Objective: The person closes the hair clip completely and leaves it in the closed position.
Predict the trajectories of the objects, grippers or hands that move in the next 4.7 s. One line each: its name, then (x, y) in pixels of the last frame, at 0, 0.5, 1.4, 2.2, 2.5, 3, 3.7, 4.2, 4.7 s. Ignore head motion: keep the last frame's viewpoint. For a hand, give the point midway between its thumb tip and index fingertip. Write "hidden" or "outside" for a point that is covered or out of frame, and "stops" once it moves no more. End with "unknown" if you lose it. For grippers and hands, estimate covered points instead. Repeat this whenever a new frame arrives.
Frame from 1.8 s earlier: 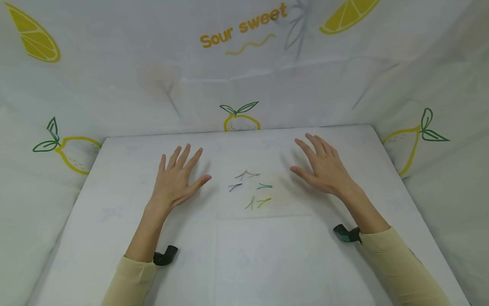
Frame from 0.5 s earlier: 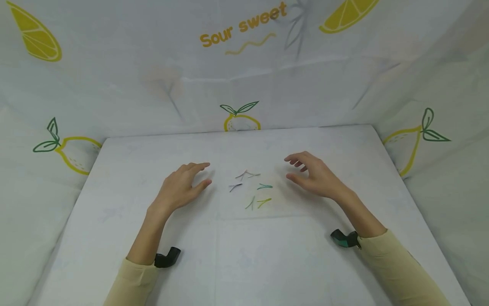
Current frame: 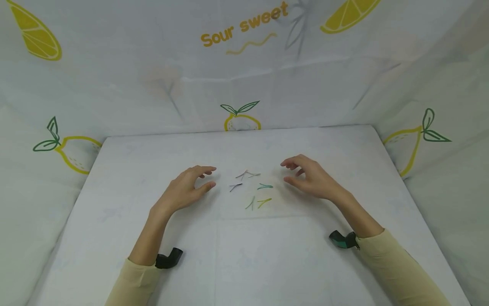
left hand: (220, 177) (223, 178) (230, 185) (237, 189) (240, 189) (244, 189) (248, 189) (253, 190) (258, 190)
right hand: (290, 173) (287, 176) (280, 180) (278, 183) stops

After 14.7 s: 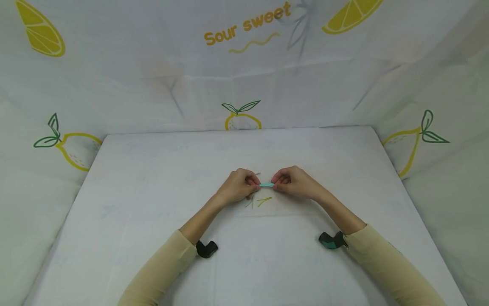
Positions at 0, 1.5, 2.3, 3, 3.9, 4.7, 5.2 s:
left hand: (265, 189) (265, 188) (264, 188) (267, 191) (264, 201) stops
right hand: (280, 187) (280, 186) (279, 187) (279, 188) (278, 193) (277, 200) (277, 201)

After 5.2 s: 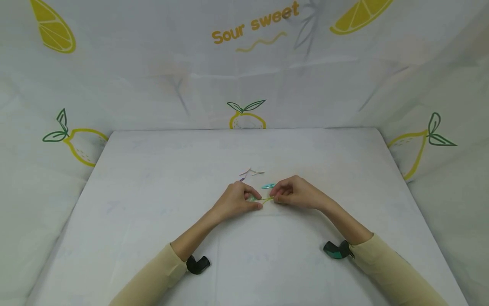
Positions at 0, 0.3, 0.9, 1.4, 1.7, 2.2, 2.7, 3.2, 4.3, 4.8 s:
right hand: (280, 200) (280, 200) (279, 200) (280, 201) (281, 200) (281, 199) (282, 195) (280, 193) stops

